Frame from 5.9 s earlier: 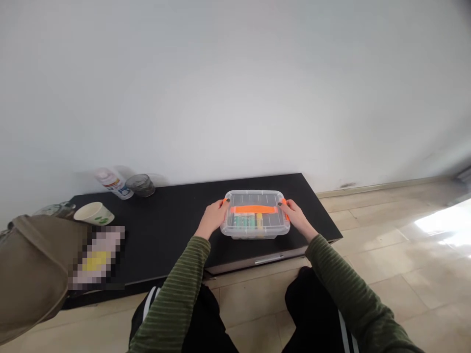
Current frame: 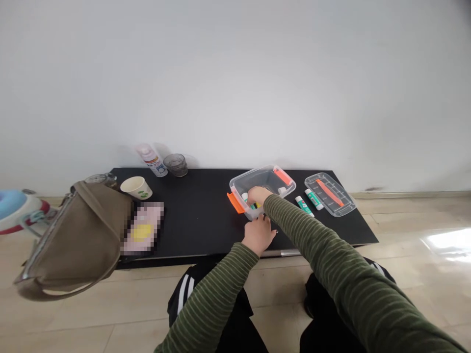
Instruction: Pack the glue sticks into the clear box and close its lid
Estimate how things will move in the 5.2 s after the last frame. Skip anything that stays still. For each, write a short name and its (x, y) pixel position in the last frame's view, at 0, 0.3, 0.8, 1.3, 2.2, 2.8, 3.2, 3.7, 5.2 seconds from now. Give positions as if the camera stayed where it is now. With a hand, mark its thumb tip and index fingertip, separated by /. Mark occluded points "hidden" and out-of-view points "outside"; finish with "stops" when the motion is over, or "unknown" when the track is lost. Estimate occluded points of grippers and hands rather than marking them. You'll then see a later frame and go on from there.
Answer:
green glue stick: (248, 199) (249, 198) (289, 216) (303, 225) (313, 206) (313, 206) (313, 206) (313, 206) (313, 200)
yellow glue stick: hidden (251, 191) (288, 205) (299, 216) hidden hidden (324, 202) stops
left hand: (275, 231)/(268, 223) (274, 227)/(267, 216) (272, 206)/(280, 212) (288, 211)/(288, 214) (282, 211)/(279, 207) (283, 216)/(282, 207) (281, 226)/(283, 215) (279, 186)/(285, 214) (286, 204)/(282, 204)
right hand: (243, 199)/(253, 198) (253, 204)/(253, 193) (286, 221)/(278, 194) (294, 227)/(292, 199) (310, 209)/(312, 192) (310, 209)/(307, 201) (313, 224)/(307, 222) (338, 193)/(332, 222) (310, 210)/(310, 209)

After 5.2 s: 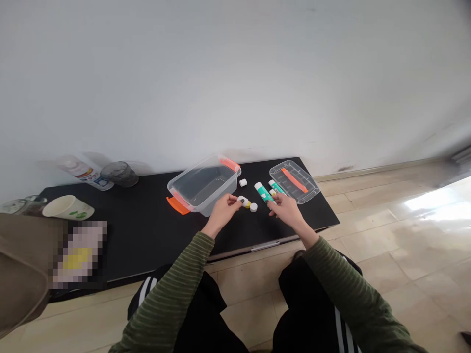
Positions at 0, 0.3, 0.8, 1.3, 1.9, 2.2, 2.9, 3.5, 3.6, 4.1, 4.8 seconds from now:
green glue stick: (265, 194) (255, 199) (257, 203) (255, 206) (265, 203) (262, 203) (267, 212) stops
white glue cap: (253, 207) (253, 207) (253, 207) (253, 207) (253, 207) (254, 207) (250, 200) (250, 195) stops
left hand: (242, 202)/(239, 202) (235, 193)/(241, 193) (238, 193)/(242, 192) (241, 197)/(245, 195) (255, 209)/(258, 201) (254, 211)/(258, 206) (254, 205)/(254, 199) (248, 192)/(249, 190) (248, 192)/(249, 189) (250, 196)/(251, 191) (254, 197)/(255, 192)
right hand: (268, 204)/(269, 202) (261, 210)/(261, 206) (265, 210)/(261, 201) (263, 214)/(260, 205) (266, 212)/(270, 208) (263, 214)/(267, 209) (272, 203)/(273, 201) (263, 209)/(263, 200) (263, 208)/(262, 199) (263, 210)/(259, 201) (259, 209)/(258, 210)

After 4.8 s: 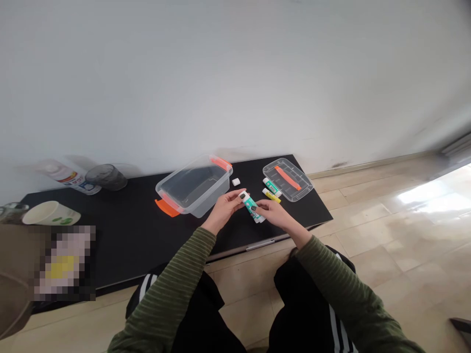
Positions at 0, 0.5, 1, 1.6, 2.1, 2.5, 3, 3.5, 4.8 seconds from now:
green glue stick: (251, 204) (259, 201) (278, 199) stops
yellow glue stick: (272, 196) (272, 196) (268, 192) (267, 193) (253, 197) (252, 198) (252, 203) (247, 207) (259, 211)
yellow glue cap: hidden (239, 203) (239, 204) (237, 199) (240, 191) (241, 194) (244, 199) hidden hidden
left hand: (245, 196)/(246, 191) (240, 206)/(241, 201) (239, 207)/(240, 204) (239, 203)/(240, 199) (238, 191)/(240, 190) (243, 195)/(244, 192) (245, 200)/(246, 198) (241, 196)/(241, 200) (238, 188)/(237, 182)
right hand: (251, 208)/(250, 209) (262, 205)/(264, 203) (268, 197)/(268, 196) (270, 198)/(270, 196) (258, 205)/(256, 200) (257, 205)/(254, 198) (258, 210)/(253, 206) (263, 198)/(262, 197) (277, 193)/(278, 193)

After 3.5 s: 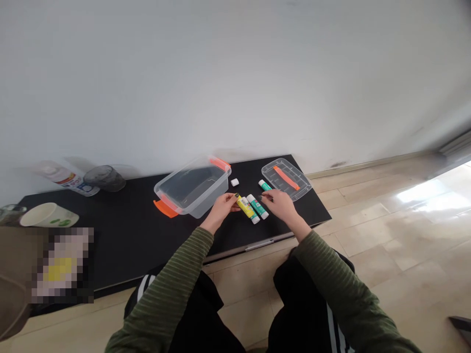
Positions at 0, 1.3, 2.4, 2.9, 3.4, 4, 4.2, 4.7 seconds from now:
clear plastic box with orange latches: (192, 188) (192, 188) (192, 188) (192, 188) (192, 188) (192, 188) (192, 188) (207, 205)
green glue stick: (266, 187) (273, 183) (254, 200) (240, 202) (236, 211) (237, 223) (240, 206) (245, 196)
yellow glue stick: (245, 207) (257, 213) stops
white glue cap: (235, 181) (238, 184) (233, 194) (211, 194) (220, 205) (231, 212) hidden hidden
left hand: (240, 197)/(240, 200) (237, 189)/(236, 183) (233, 193)/(233, 194) (219, 197)/(215, 191) (218, 207)/(227, 198) (221, 212)/(236, 200) (181, 194)/(169, 176) (182, 217)/(172, 209)
right hand: (262, 199)/(261, 197) (276, 193)/(277, 194) (262, 211)/(255, 205) (251, 212)/(245, 202) (251, 215)/(243, 203) (242, 232)/(241, 226) (241, 220)/(243, 220) (245, 210)/(246, 205)

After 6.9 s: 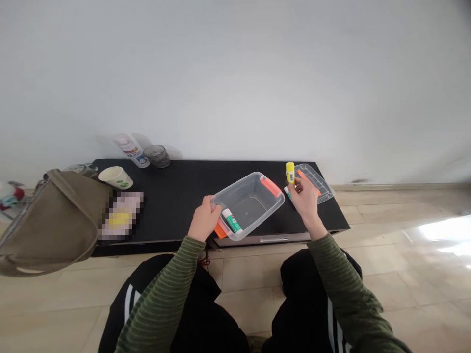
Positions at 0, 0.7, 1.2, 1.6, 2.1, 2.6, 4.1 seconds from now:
green glue stick: (288, 193) (288, 193) (288, 193) (288, 193) (288, 197) (282, 172) (247, 211)
yellow glue stick: (290, 175) (241, 219) (241, 215) stops
right hand: (289, 185)/(289, 183) (246, 220)/(250, 219) (248, 206)/(245, 206) (297, 195)/(296, 191) (290, 205)/(292, 202) (277, 184)/(279, 178) (298, 187)/(297, 184)

